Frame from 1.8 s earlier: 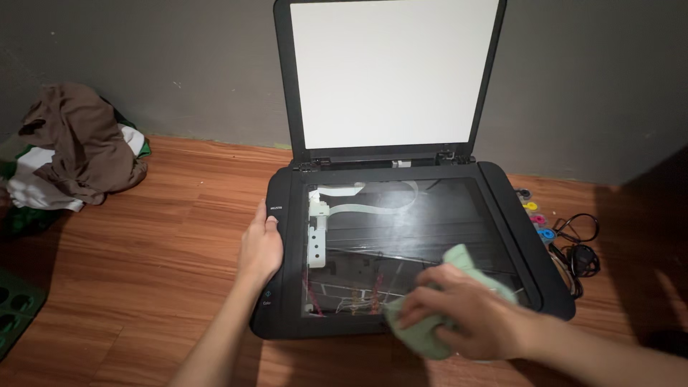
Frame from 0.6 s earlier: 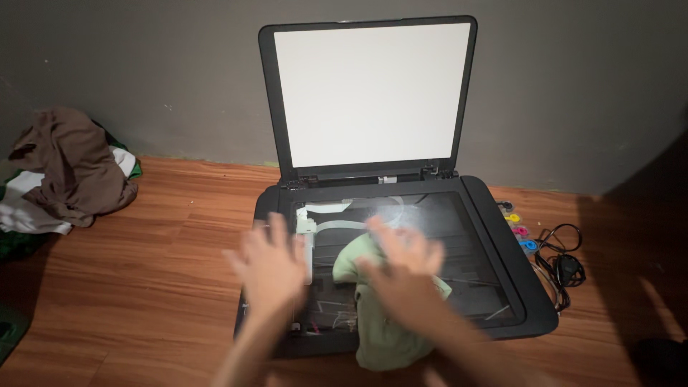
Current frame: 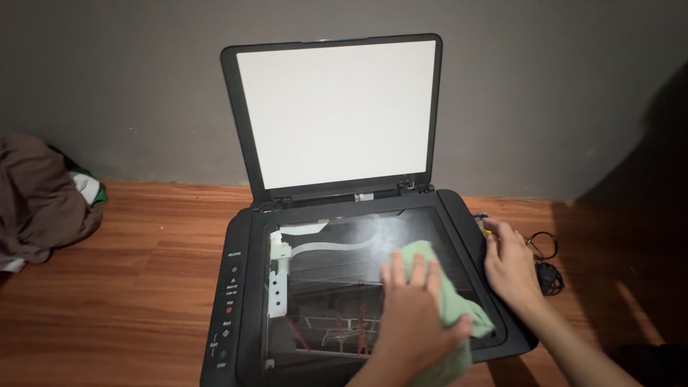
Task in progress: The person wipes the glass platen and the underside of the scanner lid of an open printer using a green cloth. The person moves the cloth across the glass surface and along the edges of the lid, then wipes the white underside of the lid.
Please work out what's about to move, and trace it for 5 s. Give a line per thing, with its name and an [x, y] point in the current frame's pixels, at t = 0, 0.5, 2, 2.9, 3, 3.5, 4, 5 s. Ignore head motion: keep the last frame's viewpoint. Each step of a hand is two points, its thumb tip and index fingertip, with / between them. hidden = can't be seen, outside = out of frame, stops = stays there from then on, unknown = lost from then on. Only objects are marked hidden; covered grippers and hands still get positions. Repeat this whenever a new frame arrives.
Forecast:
light green cloth: [439, 306] [483, 330] [447, 263] [343, 275] [324, 279] [314, 257] [370, 270] [305, 230]
left hand: [467, 319]/[429, 263] [492, 379]/[487, 336] [462, 252]/[457, 226] [357, 257]/[357, 231] [333, 258]/[332, 235] [322, 232]/[305, 211] [277, 231]/[259, 217] [224, 299]/[226, 275]
right hand: [494, 235]/[490, 221] [501, 236]/[496, 223] [499, 243]/[495, 228] [498, 244]/[494, 231] [498, 244]/[494, 232] [491, 243]/[491, 233] [349, 251]/[362, 215] [259, 230]/[252, 211]

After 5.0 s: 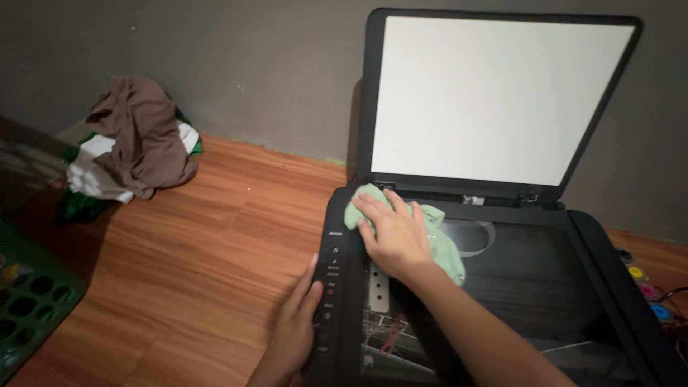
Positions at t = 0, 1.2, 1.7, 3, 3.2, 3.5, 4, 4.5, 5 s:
light green cloth: [409, 231] [408, 250] [417, 328] [415, 328] [415, 262] [401, 238] [419, 346] [467, 363] [480, 372]
right hand: [361, 222]/[355, 200] [359, 246]/[359, 214] [383, 350]/[355, 319] [389, 355]/[355, 329] [374, 264]/[362, 240] [351, 229]/[356, 197] [381, 386]/[344, 348] outside/[395, 370] outside/[409, 376]

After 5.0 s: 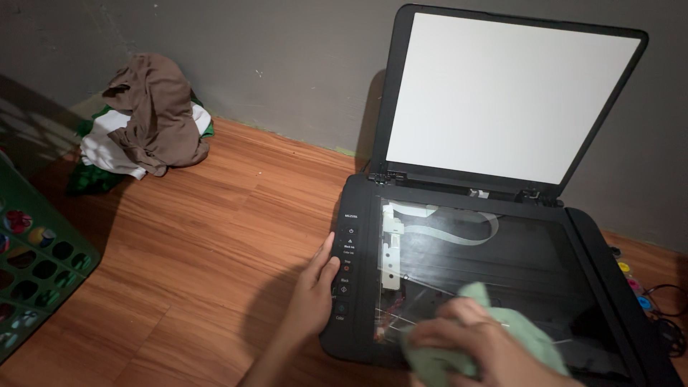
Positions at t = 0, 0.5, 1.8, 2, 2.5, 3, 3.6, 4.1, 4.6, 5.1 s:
light green cloth: [484, 342] [433, 327] [528, 261] [452, 249] [521, 251] [517, 253] [428, 260] [430, 304] [414, 211] [427, 310]
right hand: [435, 382]/[417, 344] [388, 353]/[361, 312] [476, 219]/[493, 201] [411, 219]/[427, 199] [472, 228]/[480, 203] [471, 218]/[474, 203] [374, 257]/[363, 225] [377, 313]/[360, 293] [371, 196]/[375, 184] [370, 331]/[360, 314]

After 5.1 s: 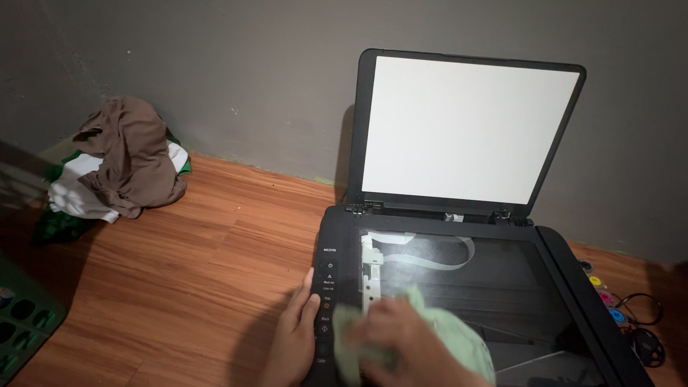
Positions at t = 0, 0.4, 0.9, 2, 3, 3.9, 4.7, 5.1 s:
light green cloth: [414, 339] [410, 303] [403, 249] [496, 264] [569, 267] [549, 272] [400, 246] [411, 330]
right hand: [359, 366]/[348, 349] [362, 306]/[351, 289] [354, 238]/[355, 224] [457, 236]/[468, 235] [525, 235]/[532, 226] [501, 238]/[511, 232] [353, 235]/[352, 221] [360, 342]/[349, 316]

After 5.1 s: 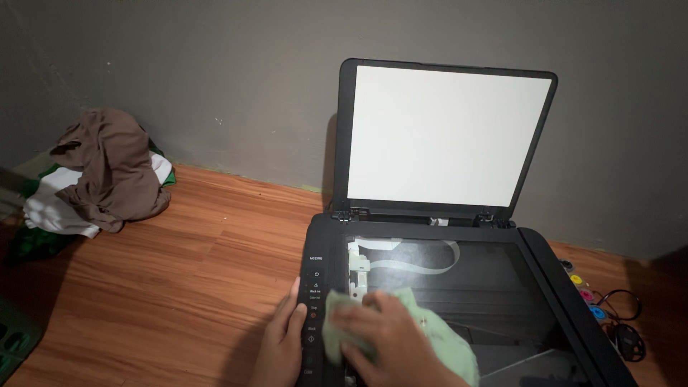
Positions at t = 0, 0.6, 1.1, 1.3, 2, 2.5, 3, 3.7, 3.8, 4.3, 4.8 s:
light green cloth: [400, 335] [402, 354] [484, 363] [520, 371] [569, 386] outside [587, 281] [465, 279] [445, 271] [389, 252] [397, 314]
right hand: [349, 349]/[338, 324] outside/[338, 384] outside outside outside outside [545, 276]/[535, 260] [410, 255]/[416, 240] [391, 254]/[396, 239] [337, 244]/[337, 232] [341, 340]/[330, 330]

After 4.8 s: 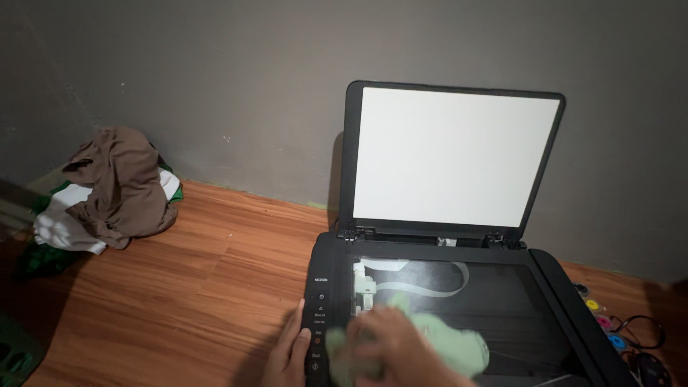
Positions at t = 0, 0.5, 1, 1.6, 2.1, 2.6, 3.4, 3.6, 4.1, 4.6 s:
light green cloth: [406, 339] [376, 266] [387, 298] [385, 343] [385, 322] [419, 349] [408, 321] [411, 370] [398, 285] [399, 292]
left hand: [303, 330]/[302, 303] [306, 330]/[303, 303] [306, 328]/[303, 302] [289, 323]/[305, 304] [268, 321]/[303, 304] [291, 316]/[307, 297] [308, 322]/[306, 299] stops
right hand: [348, 365]/[336, 355] [325, 254]/[324, 241] [333, 293]/[328, 276] [329, 375]/[316, 360] [327, 326]/[315, 307] [375, 363]/[353, 347] [354, 327]/[343, 310] outside/[338, 383] [344, 271]/[341, 258] [347, 278]/[344, 264]

